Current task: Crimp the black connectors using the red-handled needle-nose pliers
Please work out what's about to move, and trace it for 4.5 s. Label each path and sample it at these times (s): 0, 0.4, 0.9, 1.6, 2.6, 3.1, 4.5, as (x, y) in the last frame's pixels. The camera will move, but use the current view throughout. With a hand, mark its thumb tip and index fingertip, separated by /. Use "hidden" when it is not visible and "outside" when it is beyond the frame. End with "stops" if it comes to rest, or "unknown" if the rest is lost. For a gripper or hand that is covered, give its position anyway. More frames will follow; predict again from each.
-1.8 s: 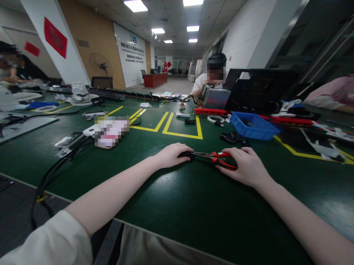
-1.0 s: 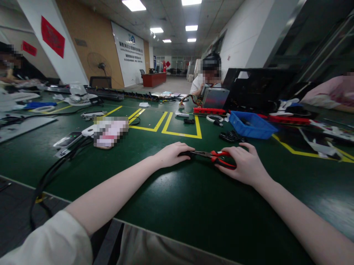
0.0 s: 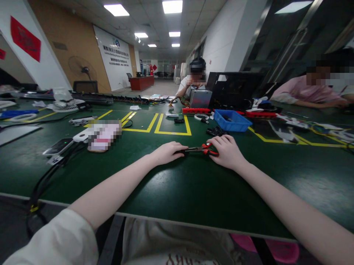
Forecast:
right hand: (210, 152)/(207, 144) (208, 153)/(208, 146) (208, 154)/(207, 147) (208, 154)/(205, 145) (206, 156)/(205, 148) (206, 156)/(206, 151) (209, 152)/(207, 145)

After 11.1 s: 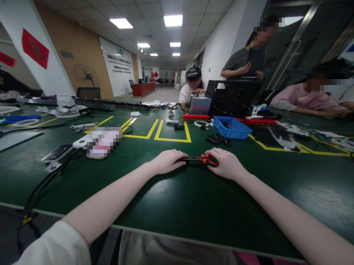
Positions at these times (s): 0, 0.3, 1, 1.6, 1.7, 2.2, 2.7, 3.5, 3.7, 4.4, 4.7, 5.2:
left hand: (185, 163)/(189, 157) (186, 162)/(189, 156) (185, 159)/(189, 154) (185, 158)/(188, 154) (185, 159)/(188, 154) (185, 159)/(188, 154) (186, 162)/(190, 158) (191, 171)/(194, 166) (192, 171)/(195, 165) (192, 168)/(194, 163) stops
right hand: (208, 163)/(205, 156) (208, 163)/(205, 157) (208, 162)/(207, 155) (209, 162)/(208, 157) (209, 162)/(208, 156) (203, 163)/(204, 151) (209, 161)/(206, 154) (210, 161)/(208, 160) stops

